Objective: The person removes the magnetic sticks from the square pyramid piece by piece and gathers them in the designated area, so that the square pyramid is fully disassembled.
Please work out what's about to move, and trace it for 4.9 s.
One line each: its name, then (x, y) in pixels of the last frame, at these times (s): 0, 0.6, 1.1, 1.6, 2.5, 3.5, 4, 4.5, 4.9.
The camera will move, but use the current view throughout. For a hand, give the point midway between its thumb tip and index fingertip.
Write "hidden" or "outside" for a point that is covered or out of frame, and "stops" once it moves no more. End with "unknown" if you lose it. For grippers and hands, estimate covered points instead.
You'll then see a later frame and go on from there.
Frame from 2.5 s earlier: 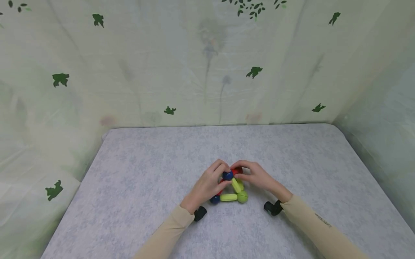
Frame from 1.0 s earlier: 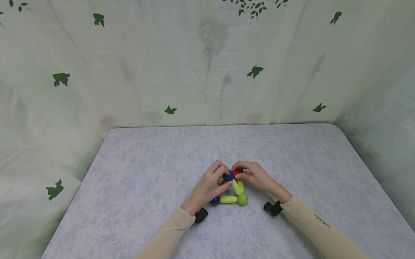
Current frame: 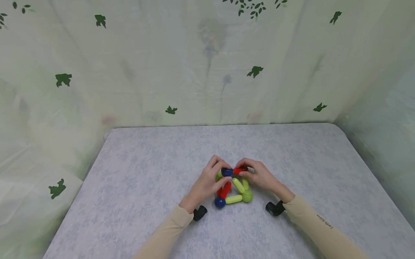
right hand: (230, 171) (231, 171) (229, 170) (229, 172) (229, 172) (225, 172) (222, 169) stops

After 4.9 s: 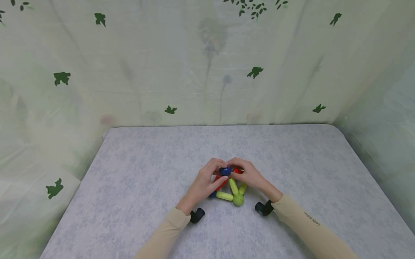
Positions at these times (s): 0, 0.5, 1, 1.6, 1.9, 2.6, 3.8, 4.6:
dark blue magnetic ball: (225, 171) (221, 171) (218, 175) (210, 171) (207, 168) (205, 157) (219, 142) (226, 139)
left hand: (222, 173) (218, 171) (214, 176) (207, 171) (204, 168) (201, 157) (215, 140) (220, 139)
right hand: (220, 169) (218, 170) (219, 170) (226, 171) (230, 173) stops

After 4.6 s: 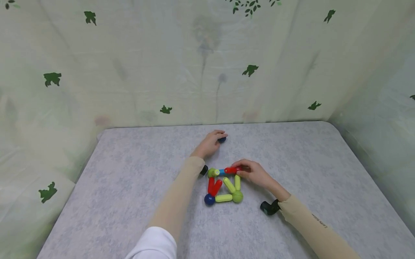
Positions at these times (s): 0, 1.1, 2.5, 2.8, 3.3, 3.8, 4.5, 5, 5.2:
lime green magnetic stick: (216, 172) (216, 172) (214, 168) (212, 168) (199, 159) (189, 151) (189, 145) stops
left hand: (217, 138) (210, 149) (209, 169) (207, 169) (196, 159) (186, 150) (185, 145) stops

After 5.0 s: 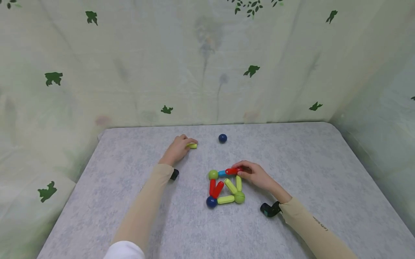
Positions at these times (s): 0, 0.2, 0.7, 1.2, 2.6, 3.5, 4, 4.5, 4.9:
red magnetic stick: (231, 171) (231, 171) (231, 171) (232, 172) (214, 162) (193, 156) (190, 153) stops
left hand: (187, 146) (188, 144) (211, 162) (225, 174) (205, 164) (185, 156) (181, 152) stops

